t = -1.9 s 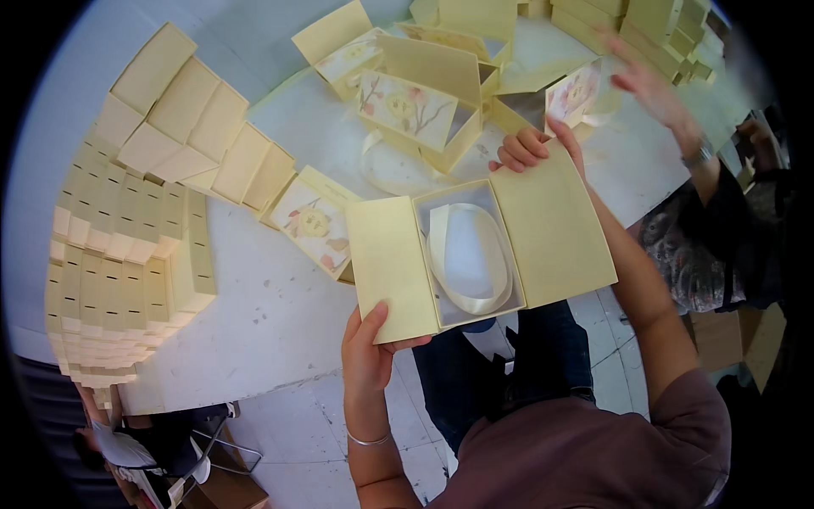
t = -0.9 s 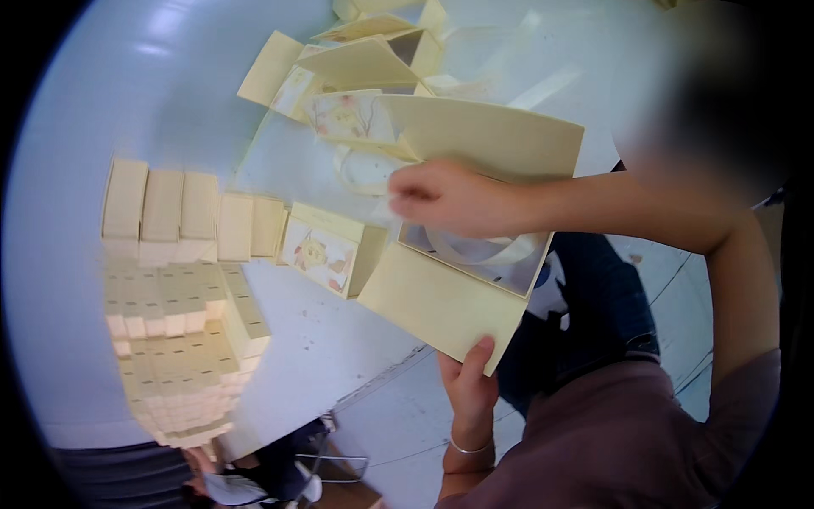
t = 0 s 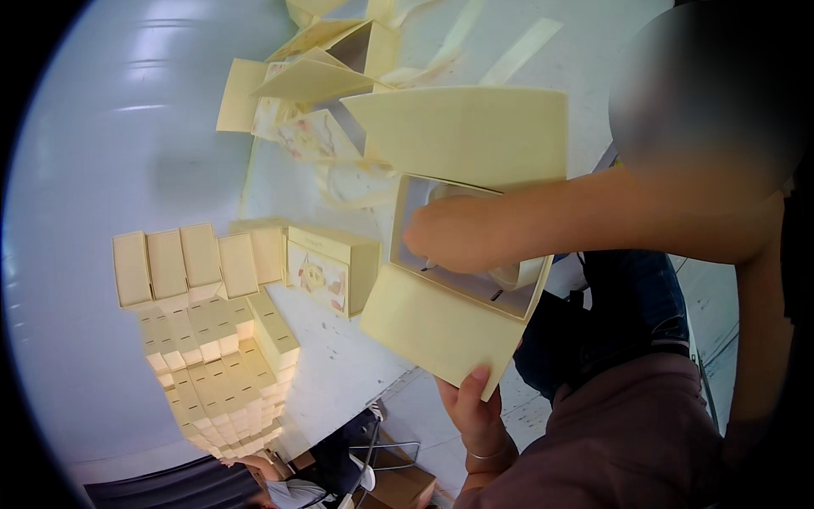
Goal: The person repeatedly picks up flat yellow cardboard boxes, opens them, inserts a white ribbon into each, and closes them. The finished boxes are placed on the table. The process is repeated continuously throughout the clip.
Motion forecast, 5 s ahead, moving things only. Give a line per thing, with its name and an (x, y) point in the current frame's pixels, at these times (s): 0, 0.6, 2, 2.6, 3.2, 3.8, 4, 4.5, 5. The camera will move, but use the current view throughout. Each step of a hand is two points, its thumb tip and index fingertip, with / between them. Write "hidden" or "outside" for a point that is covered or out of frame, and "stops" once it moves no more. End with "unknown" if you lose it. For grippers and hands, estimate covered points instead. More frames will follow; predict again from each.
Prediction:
yellow cardboard box with floral lid: (468, 244) (473, 224) (466, 223) (459, 227) (462, 225) (478, 212) (478, 204) (487, 193) (489, 207)
white satin ribbon: (490, 261) (525, 238) (467, 248) (451, 193) (457, 186) (457, 183) (450, 185) (453, 189) (534, 264)
left hand: (468, 367)/(447, 324) (448, 306)/(438, 303) (505, 317)/(398, 333) (490, 325)/(448, 305) (498, 324)/(442, 305) (501, 292)/(486, 284) (505, 292)/(489, 284) (497, 284)/(483, 277) (487, 373)/(487, 377)
right hand: (450, 255)/(451, 255) (441, 250)/(438, 243) (435, 249)/(425, 254) (504, 274)/(495, 277) (502, 278)/(489, 281) (497, 278)/(494, 277) (507, 271)/(504, 275) (496, 265)/(475, 259) (521, 241)/(537, 224)

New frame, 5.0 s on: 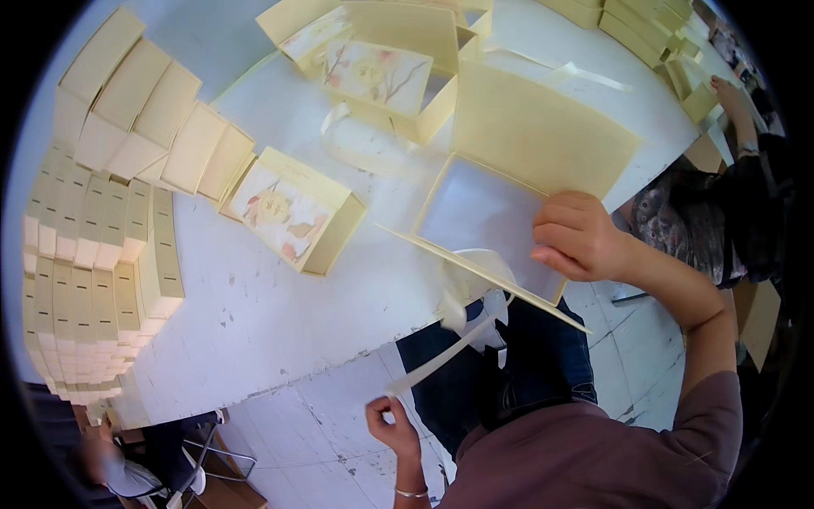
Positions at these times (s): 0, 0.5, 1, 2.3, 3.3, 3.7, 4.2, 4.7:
yellow cardboard box with floral lid: (496, 223) (585, 115) (612, 70) stops
white satin ribbon: (468, 305) (540, 249) (635, 154) stops
yellow cardboard box with floral lid: (293, 211) (293, 211) (386, 267) (409, 264) (453, 239) (487, 232) stops
white satin ribbon: hidden hidden hidden (411, 264) (431, 247) (428, 234) (433, 179) (470, 246)
left hand: (392, 398)/(392, 403) (380, 323)/(350, 310) (418, 347)/(395, 288) (322, 310)/(323, 277) (417, 311)/(382, 268) (414, 293)/(382, 191) (396, 126)/(371, 105) (414, 245)/(394, 236)
right hand: (530, 255)/(550, 245) (619, 142)/(631, 131) (533, 250)/(515, 208) (401, 108)/(387, 163) (447, 241)/(438, 227) (420, 229)/(424, 217) (473, 177)/(468, 202) (475, 210)/(446, 226)

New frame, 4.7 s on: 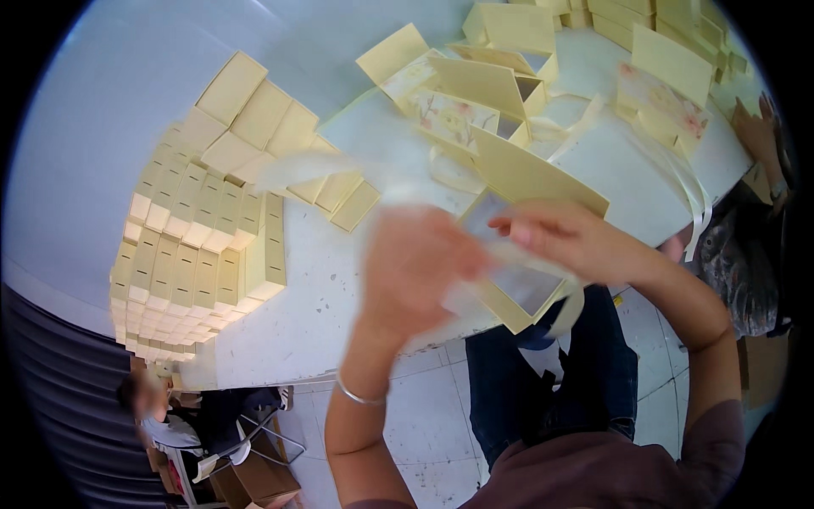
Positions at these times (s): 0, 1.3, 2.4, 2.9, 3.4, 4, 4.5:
yellow cardboard box with floral lid: (521, 248) (503, 253) (486, 260) (500, 245) stops
white satin ribbon: (509, 261) (472, 248) (537, 305) (471, 258) (482, 291) (513, 303) (518, 256)
left hand: (466, 255)/(453, 248) (428, 271)/(401, 230) (414, 311)/(395, 267) (423, 282)/(422, 284) (316, 333)/(315, 339) (575, 387)/(511, 333) (518, 367)/(524, 380)
right hand: (513, 235)/(500, 247) (511, 249)/(497, 249) (471, 264)/(472, 262) (477, 263)/(466, 250) (580, 284)/(537, 267) (501, 270)/(481, 270) (549, 294)/(530, 267)

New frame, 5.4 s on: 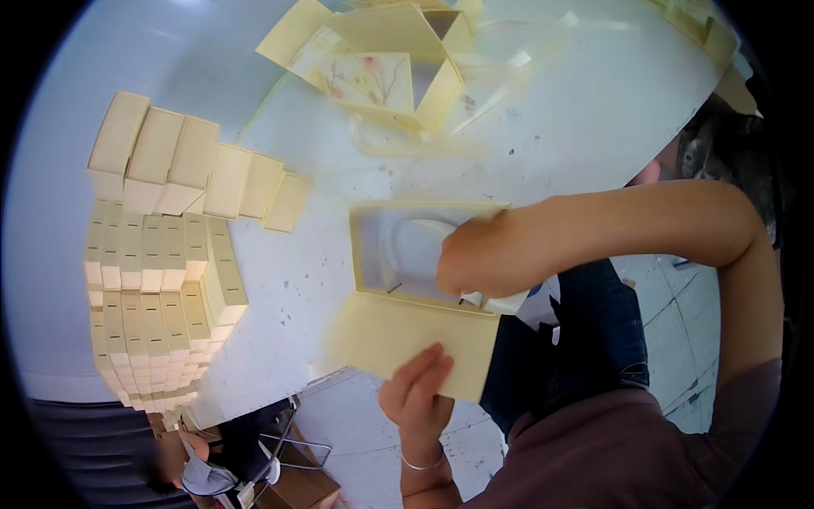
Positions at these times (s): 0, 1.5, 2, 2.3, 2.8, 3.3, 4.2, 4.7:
yellow cardboard box with floral lid: (426, 258) (429, 287) (433, 261) (437, 266) (446, 246) (433, 255) (467, 222) (607, 58)
white satin ribbon: (420, 227) (386, 281) (408, 219) (417, 221) (407, 216) (384, 229) (449, 275) (585, 157)
left hand: (453, 356)/(451, 358) (457, 374)/(454, 379) (446, 359)/(438, 365) (444, 358)/(424, 367) (474, 318)/(462, 313) (470, 317)/(459, 315) (483, 303)/(466, 292) (588, 242)/(577, 218)
right hand: (475, 279)/(467, 277) (449, 291)/(441, 287) (474, 298)/(472, 299) (474, 304)/(468, 307) (480, 309)/(477, 301) (471, 310)/(463, 304) (525, 308)/(520, 294) (656, 120)/(645, 97)

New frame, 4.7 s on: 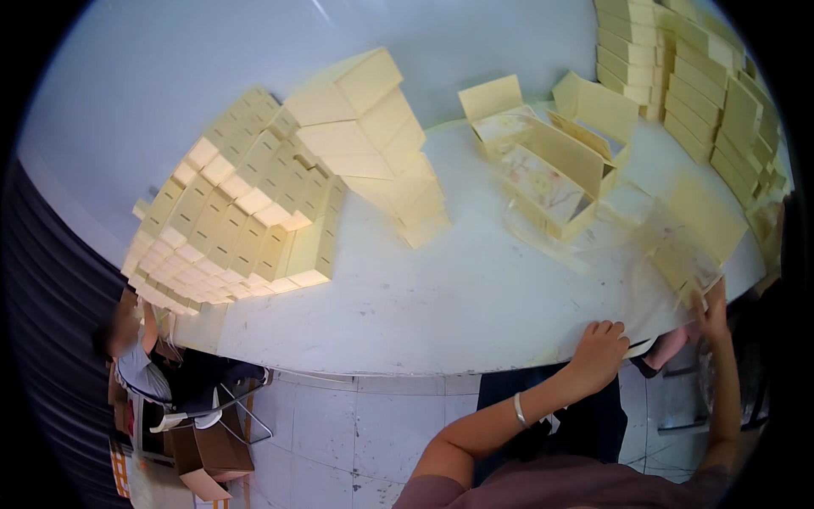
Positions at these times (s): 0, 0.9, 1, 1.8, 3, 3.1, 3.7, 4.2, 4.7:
yellow cardboard box with floral lid: (687, 242) (708, 223) stops
white satin ribbon: (642, 305) (688, 307) (688, 307) (688, 307) (688, 307) (688, 307) (688, 307) (688, 307) hidden
yellow cardboard box with floral lid: (346, 87) (346, 58) (388, 99) (521, 324) (553, 336) (554, 337) (538, 310) (543, 314) (544, 310)
white satin ribbon: hidden hidden hidden hidden hidden hidden (546, 309) (531, 319) (515, 320)
left hand: (619, 362)/(620, 343) (302, 73)/(282, 80) (317, 112)/(322, 96) (480, 333)/(486, 310) (537, 364)/(507, 309) (539, 362)/(509, 312) (493, 254)/(487, 271) (510, 225)/(505, 236) (496, 285)/(493, 270)
right hand: (698, 298)/(697, 279) (397, 80)/(405, 40) (434, 135)/(428, 65) (535, 290)/(558, 282) (614, 335)/(620, 337) (608, 344)/(615, 341) (600, 344)/(595, 312) (556, 318)/(558, 302) (520, 311)/(521, 307)

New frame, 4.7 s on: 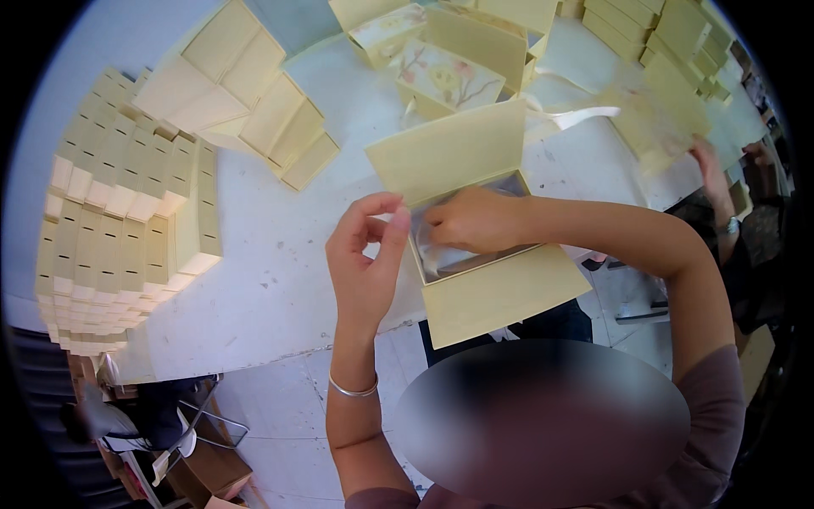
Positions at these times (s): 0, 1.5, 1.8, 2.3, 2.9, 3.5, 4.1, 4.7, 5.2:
yellow cardboard box with floral lid: (473, 232) (497, 265) (482, 283) (483, 275) (490, 254) (490, 254) (490, 254) (497, 247) (498, 239)
white satin ribbon: (439, 252) (453, 277) (452, 242) (437, 240) (451, 284) (467, 255) (474, 257) (584, 212) (575, 163)
left hand: (405, 218)/(395, 199) (427, 337)/(441, 318) (413, 354)/(421, 340) (409, 355)/(417, 345) (443, 309)/(428, 297) (322, 391)/(319, 391) (312, 384)/(301, 377) (467, 274)/(461, 243) (467, 243)/(466, 220)
right hand: (443, 239)/(443, 234) (448, 274)/(461, 274) (473, 284)/(474, 278) (462, 295)/(462, 290) (459, 282)/(455, 285) (501, 242)/(483, 229) (507, 250)/(496, 251) (595, 251)/(515, 179) (637, 135)/(637, 113)

